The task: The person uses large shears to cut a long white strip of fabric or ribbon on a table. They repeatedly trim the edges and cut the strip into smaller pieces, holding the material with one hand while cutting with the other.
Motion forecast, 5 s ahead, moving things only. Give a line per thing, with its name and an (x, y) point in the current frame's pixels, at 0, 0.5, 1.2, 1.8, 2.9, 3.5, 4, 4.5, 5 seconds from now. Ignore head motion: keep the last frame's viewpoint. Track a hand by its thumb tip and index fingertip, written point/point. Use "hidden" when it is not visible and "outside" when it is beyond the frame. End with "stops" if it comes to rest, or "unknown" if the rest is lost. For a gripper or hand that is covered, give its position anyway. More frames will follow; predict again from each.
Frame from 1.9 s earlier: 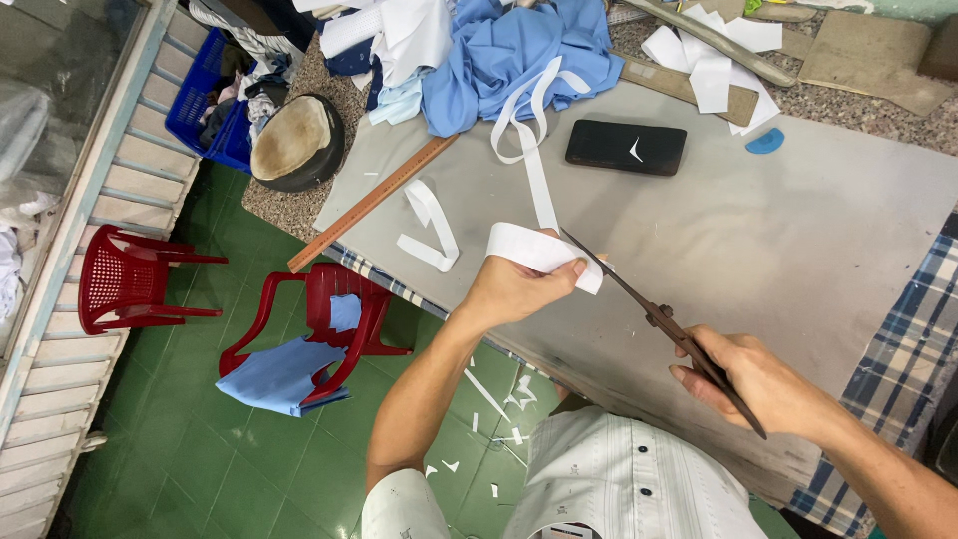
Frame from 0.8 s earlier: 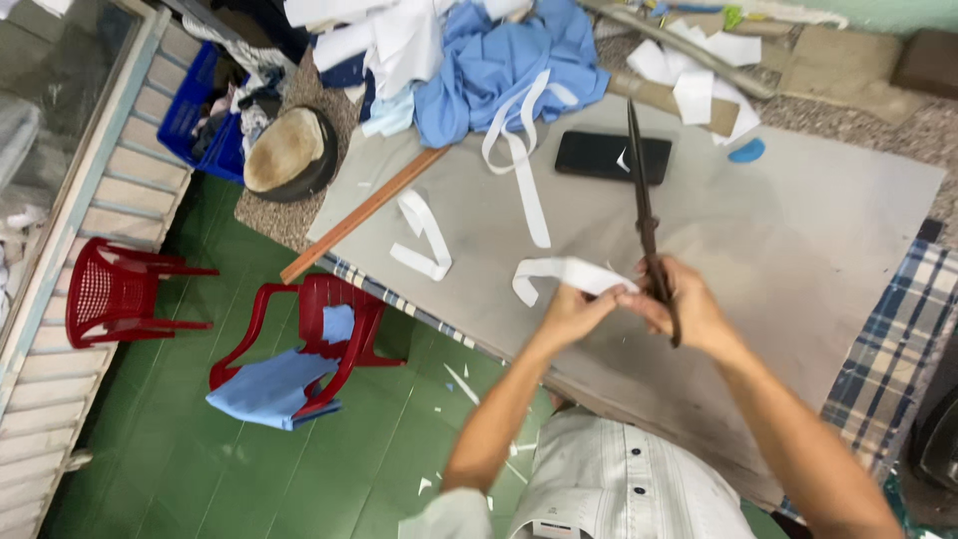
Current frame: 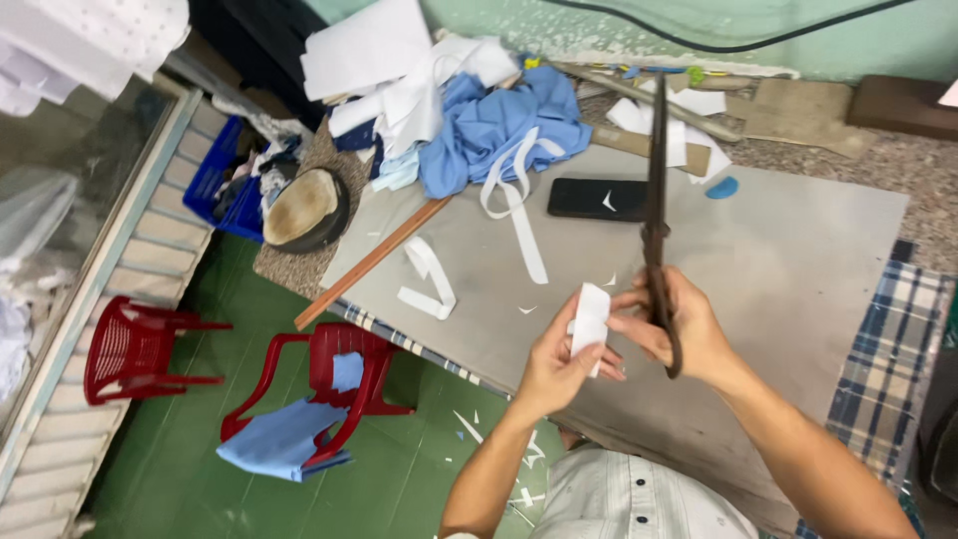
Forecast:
large dark tailor's shears: (654, 234) (607, 298) (593, 339) (590, 341) (593, 339) (594, 339) (598, 337) (593, 331) (596, 329)
long white fabric strip: (590, 323) (564, 310) (533, 260) (532, 265) (530, 266) (528, 268) (532, 267) (559, 287) (563, 286)
left hand: (598, 348)/(574, 288) (565, 322)/(560, 323) (521, 262)/(525, 274) (523, 267)/(527, 277) (523, 270)/(527, 279) (521, 272)/(525, 283) (522, 272)/(529, 282) (547, 286)/(548, 302) (553, 286)/(552, 300)
right hand: (615, 325)/(637, 288) (608, 392)/(594, 339) (598, 406)/(592, 382) (594, 405)/(588, 380) (598, 400)/(593, 381) (599, 398)/(599, 385) (602, 395)/(605, 380) (589, 408)/(589, 367) (592, 398)/(596, 369)

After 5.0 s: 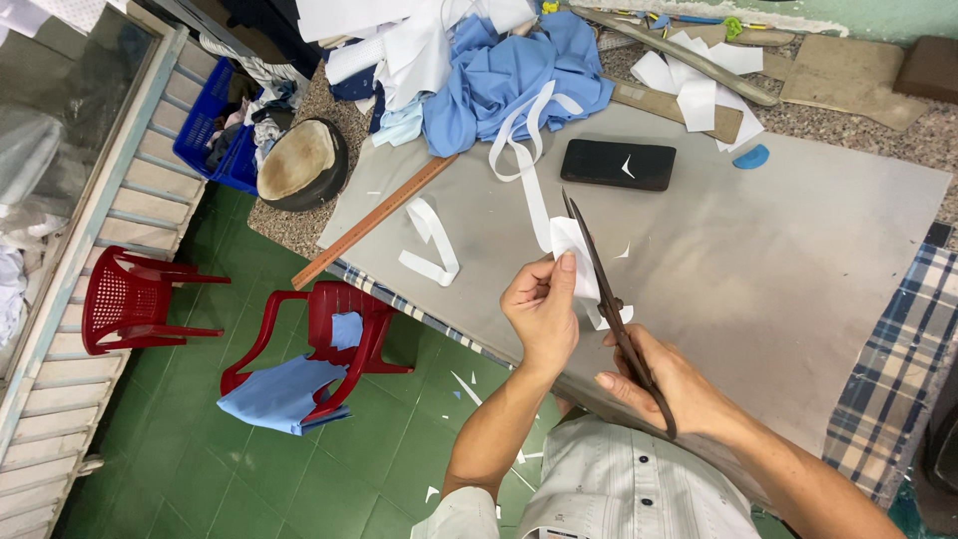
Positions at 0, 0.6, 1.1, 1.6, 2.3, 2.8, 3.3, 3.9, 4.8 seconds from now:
long white fabric strip: (578, 260) (573, 262) (575, 262) (589, 273) (588, 274) (586, 274) (587, 276) stops
right hand: (601, 379)/(607, 348) (604, 373)/(607, 348) (613, 371)/(613, 349) (605, 386)/(600, 340) (612, 374)/(609, 341) (615, 372)/(611, 341) (621, 369)/(614, 339) (623, 368)/(619, 343) (631, 366)/(627, 345)

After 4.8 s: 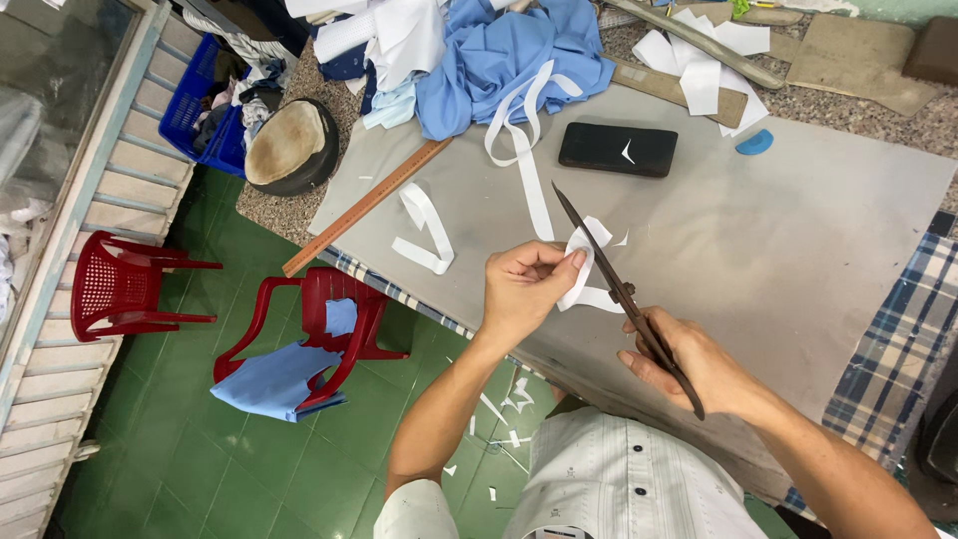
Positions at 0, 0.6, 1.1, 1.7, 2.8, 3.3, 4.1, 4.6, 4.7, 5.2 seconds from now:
large dark tailor's shears: (623, 293) (625, 297) (624, 298) (625, 297) (679, 238) (889, 226) (596, 188) (531, 154) (565, 218) (682, 298)
long white fabric strip: (581, 273) (579, 276) (576, 277) (574, 276) (601, 287) (688, 322) (616, 291) (572, 281) (580, 296) (580, 296)
left hand: (580, 256)/(576, 263) (577, 260)/(571, 268) (575, 261)/(568, 265) (574, 262)/(568, 264) (601, 267)/(612, 258) (730, 221)/(738, 207) (624, 314)/(601, 264) (616, 390)/(629, 392) (556, 384)/(565, 381) (499, 298)/(495, 285)
right hand: (630, 359)/(626, 338) (633, 360)/(629, 341) (634, 360)/(629, 343) (637, 360)/(631, 344) (658, 316)/(672, 283) (792, 286)/(835, 270) (625, 255)/(633, 216) (541, 205)/(554, 176) (569, 265)/(580, 240) (658, 343)/(690, 335)

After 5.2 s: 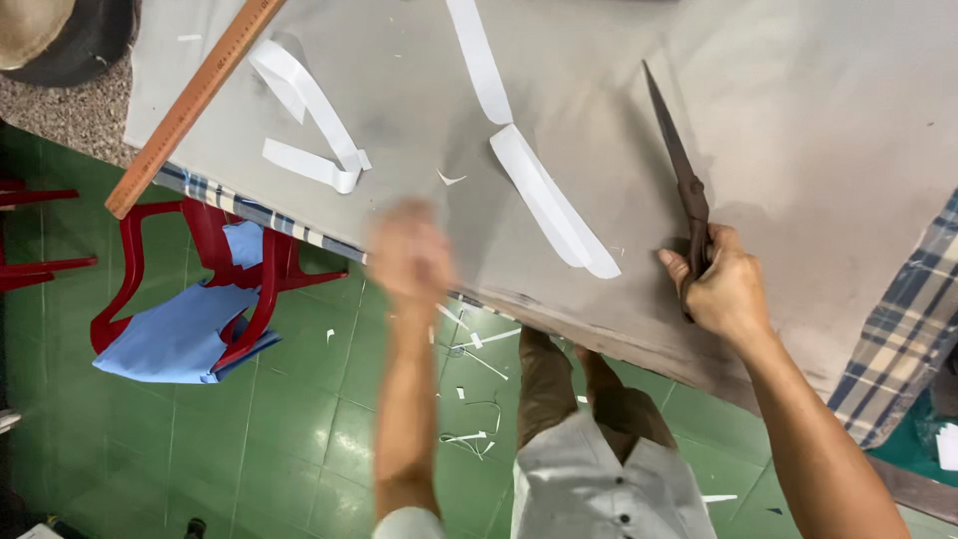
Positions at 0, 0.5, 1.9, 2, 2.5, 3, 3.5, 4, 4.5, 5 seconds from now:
large dark tailor's shears: (692, 192) (670, 177) (645, 195) (646, 196) (644, 196) (679, 278) (675, 394) (668, 376) stops
left hand: (439, 226)/(429, 209) (602, 318)/(598, 248) (594, 317)/(588, 244) (588, 310)/(579, 236) (592, 324)/(590, 254) (600, 333)/(600, 265) stops
right hand: (660, 258)/(698, 240) (633, 249)/(685, 227) (615, 274)/(666, 241) (615, 275)/(666, 241) (614, 274)/(666, 240) (671, 358)/(680, 341) (685, 458)/(672, 447) (674, 440)/(666, 426) (670, 434)/(667, 422) (673, 438)/(674, 426)

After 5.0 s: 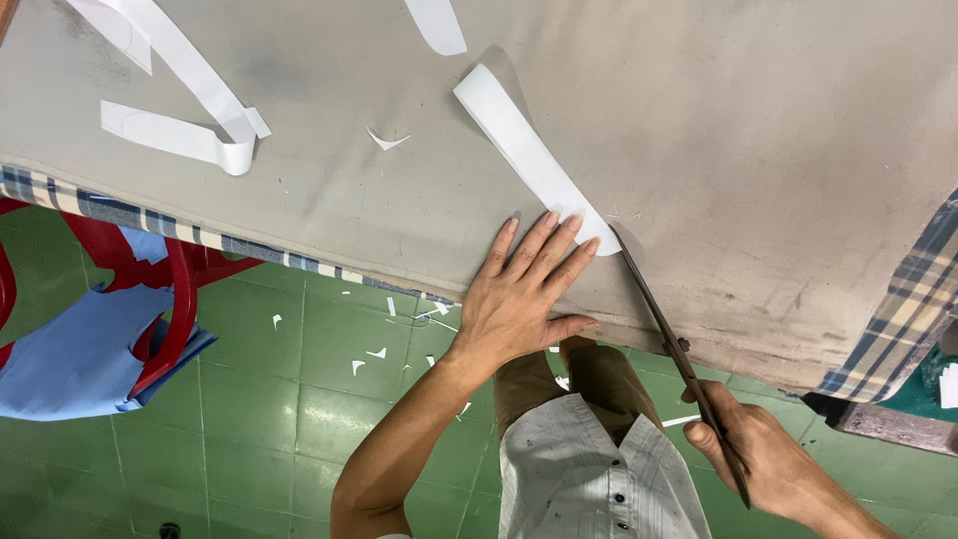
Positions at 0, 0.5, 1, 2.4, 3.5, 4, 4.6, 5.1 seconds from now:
large dark tailor's shears: (677, 349) (686, 347) (684, 344) (759, 265) outside hidden hidden outside
long white fabric strip: (533, 160) (533, 160) (533, 159) (533, 156) (944, 267) outside hidden hidden
left hand: (601, 324)/(596, 239) (602, 323)/(597, 240) (603, 324)/(598, 238) (602, 321)/(596, 237) outside outside unknown
right hand: (689, 426)/(682, 405) (707, 426)/(690, 404) (701, 422)/(693, 404) (740, 349)/(738, 350) (920, 239)/outside outside unknown

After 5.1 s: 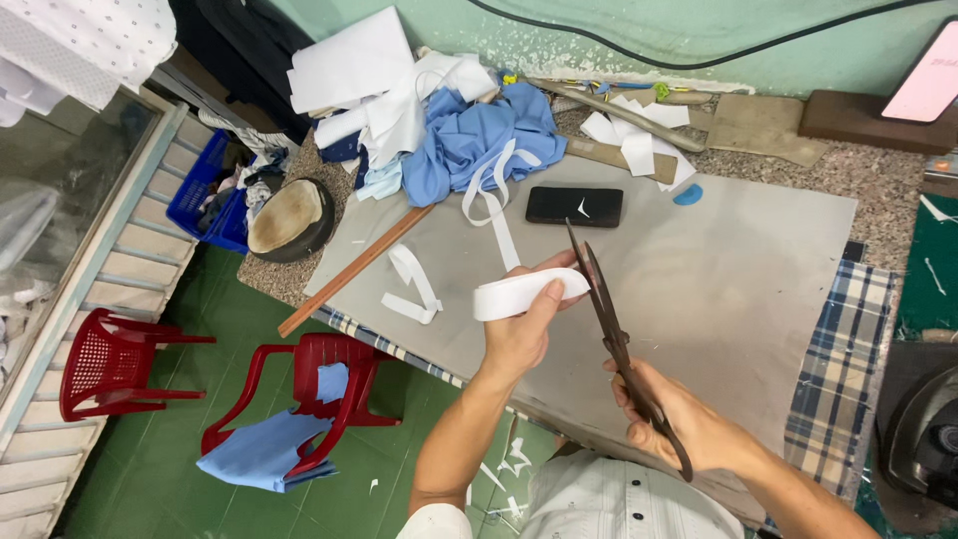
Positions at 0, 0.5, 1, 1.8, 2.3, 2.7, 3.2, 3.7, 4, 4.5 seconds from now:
right hand: (623, 422)/(601, 371) (615, 412)/(611, 380) (609, 401)/(613, 378) (609, 396)/(613, 375) (612, 398)/(612, 374) (610, 398)/(612, 373) (611, 396)/(615, 373) (613, 394)/(616, 372) stops

